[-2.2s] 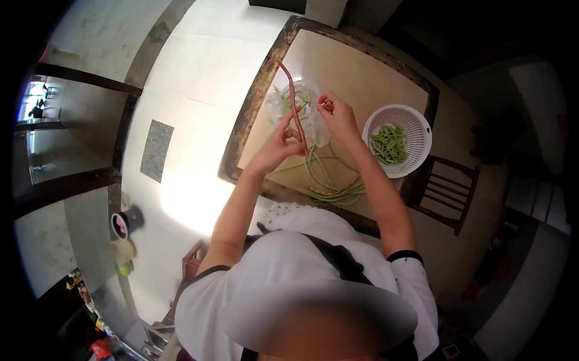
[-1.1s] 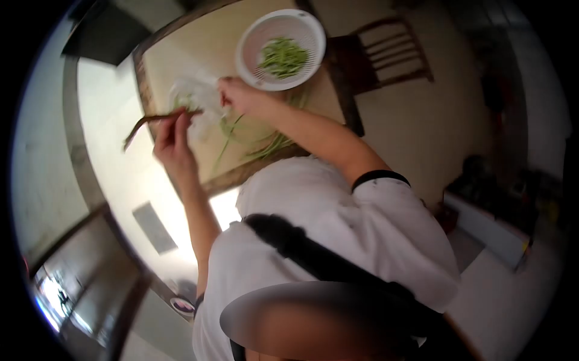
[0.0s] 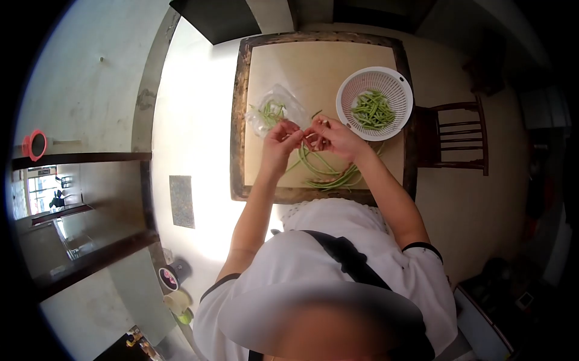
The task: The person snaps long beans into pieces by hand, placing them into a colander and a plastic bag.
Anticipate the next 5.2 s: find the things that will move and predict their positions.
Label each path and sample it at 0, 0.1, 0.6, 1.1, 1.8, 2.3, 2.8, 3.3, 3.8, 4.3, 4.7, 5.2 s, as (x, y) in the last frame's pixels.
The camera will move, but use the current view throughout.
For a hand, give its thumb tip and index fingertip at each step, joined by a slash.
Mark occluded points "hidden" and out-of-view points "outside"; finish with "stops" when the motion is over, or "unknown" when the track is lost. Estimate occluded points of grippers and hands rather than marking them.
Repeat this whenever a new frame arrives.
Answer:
dark red long bean: (301, 134) (302, 129) (298, 127) (297, 127) (294, 141) (285, 129) (228, 129) (277, 128) hidden hidden hidden hidden
green long bean: (298, 162) (298, 162) (298, 162) (298, 162) (298, 162) (298, 162) (298, 162) (298, 162) (298, 162) (298, 162) (294, 136) (290, 143)
left hand: (297, 131)/(297, 126) (300, 132)/(302, 127) (292, 123)/(296, 121) (297, 130)/(293, 116) (289, 147)/(292, 136) (284, 130)/(283, 133) (223, 128)/(226, 126) (268, 127)/(269, 126) (285, 146)/(285, 144) (279, 188)/(279, 186) (293, 140)/(295, 134) (273, 135)/(278, 133)
right hand: (314, 124)/(313, 128) (308, 132)/(309, 135) (307, 124)/(309, 127) (311, 133)/(312, 125) (316, 119)/(314, 112) (294, 131)/(292, 128) (283, 119)/(285, 115) (287, 117)/(284, 113) (341, 109)/(341, 104) (347, 132)/(346, 127) (314, 153)/(305, 162) (292, 148)/(291, 146)

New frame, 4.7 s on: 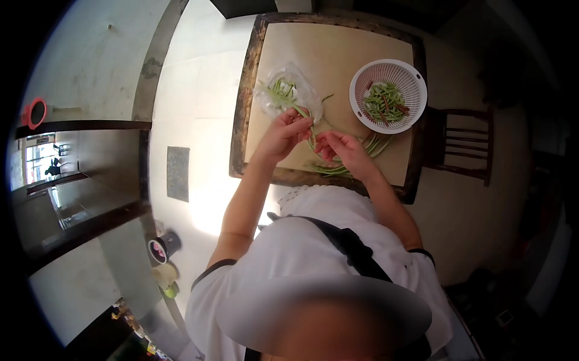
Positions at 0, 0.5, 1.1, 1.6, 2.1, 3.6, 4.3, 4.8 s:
green long bean: (304, 117) (294, 123) (288, 118) (262, 92) (279, 98) (302, 103) (304, 116) (309, 129)
left hand: (306, 121)/(309, 115) (285, 113)/(290, 111) (276, 114)/(284, 109) (295, 126)/(284, 94) (268, 95)/(274, 87) (307, 118)/(312, 111) (298, 114)/(299, 113) (303, 122)/(304, 122)
right hand: (326, 137)/(316, 145) (304, 129)/(304, 126) (294, 113)/(291, 110) (291, 114)/(292, 113) (319, 128)/(320, 122) (318, 121)/(312, 115) (329, 113)/(326, 116) (309, 129)/(309, 132)

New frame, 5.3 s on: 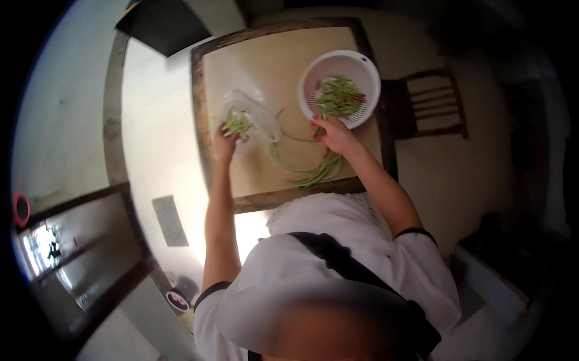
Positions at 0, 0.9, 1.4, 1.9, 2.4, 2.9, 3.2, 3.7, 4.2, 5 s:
left hand: (234, 130)/(228, 124) (471, 272)/(481, 269) (471, 251)/(477, 249) (448, 256)/(457, 253) (421, 257)/(433, 253) (411, 260)/(418, 258) (387, 295)/(396, 291) (397, 286)/(399, 274) (238, 133)/(237, 132) (231, 119)/(227, 112)
right hand: (314, 121)/(312, 114) (326, 98)/(322, 95) (333, 104)/(329, 100) (330, 103)/(327, 99) (338, 92)/(334, 87) (339, 93)/(335, 84) (348, 100)/(342, 90) (352, 106)/(344, 93) (371, 110)/(369, 97) (346, 115)/(344, 103)

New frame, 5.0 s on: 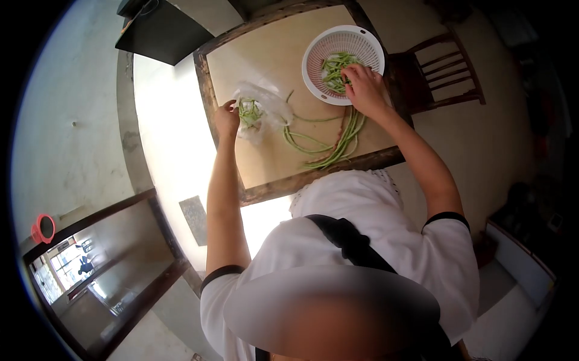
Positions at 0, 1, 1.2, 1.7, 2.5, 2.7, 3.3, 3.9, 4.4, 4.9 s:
mottled reddish-tan long bean: (341, 132) hidden hidden hidden (327, 128) (301, 138) (282, 146) (233, 174) (204, 159) (282, 109)
left hand: (239, 108)/(235, 103) (467, 234)/(480, 227) (467, 239)/(481, 232) (333, 71)/(340, 62) (255, 138)/(269, 140) (257, 131)/(266, 124) (277, 152)/(281, 146) (200, 167)/(207, 162) (193, 162)/(189, 158) (272, 146)/(269, 131)
right hand: (349, 85)/(344, 73) (311, 118)/(309, 116) (311, 121)/(307, 118) (326, 144)/(319, 139) (326, 133)/(322, 131) (313, 143)/(309, 140) (283, 145)/(279, 139) (244, 167)/(246, 163) (245, 130)/(248, 130) (298, 132)/(293, 142)

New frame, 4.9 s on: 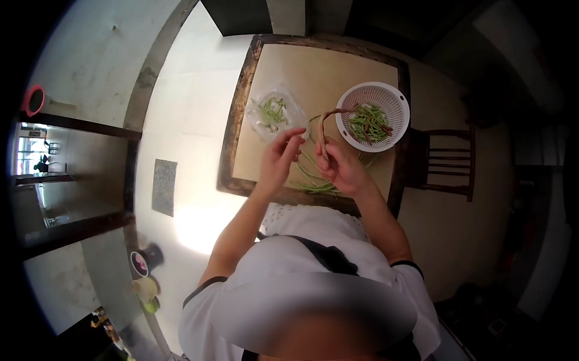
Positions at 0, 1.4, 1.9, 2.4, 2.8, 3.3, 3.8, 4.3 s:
mottled reddish-tan long bean: (322, 122) (341, 112) (340, 121) (327, 115) (281, 115) (249, 109) stops
left hand: (303, 145)/(304, 133) (368, 136)/(371, 133) (345, 127)/(351, 125) (335, 130)/(338, 116) (296, 155)/(293, 127) (266, 142)/(261, 116) (268, 142)/(258, 115) (262, 142)/(254, 115)
right hand: (328, 145)/(320, 151) (371, 143)/(365, 147) (378, 135)/(369, 141) (361, 149)/(365, 146) (307, 115)/(309, 112) (271, 124)/(269, 123) (269, 125)/(268, 121) (276, 101)/(278, 96)

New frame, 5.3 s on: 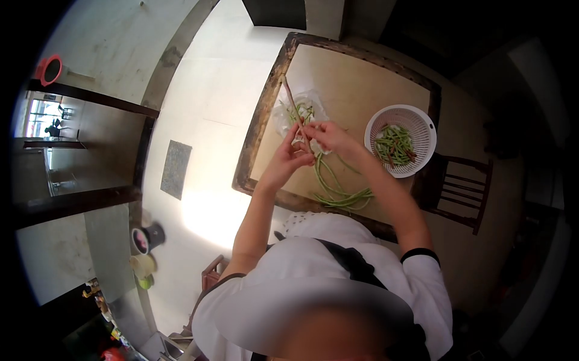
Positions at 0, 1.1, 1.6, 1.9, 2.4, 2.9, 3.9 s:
mottled reddish-tan long bean: (298, 117) (331, 147) (334, 151) (334, 154) (328, 157) (326, 159) (320, 165)
left hand: (312, 158)/(301, 124) (339, 169)/(337, 145) (334, 161)/(338, 157) (334, 158)/(340, 155) (327, 158)/(330, 143) (331, 167)/(331, 147) (317, 171)/(317, 165)
right hand: (305, 131)/(303, 134) (354, 155)/(349, 159) (338, 175)/(339, 178) (344, 169)/(344, 173) (384, 152)/(376, 152) (342, 181)/(343, 177) (328, 168)/(329, 167)

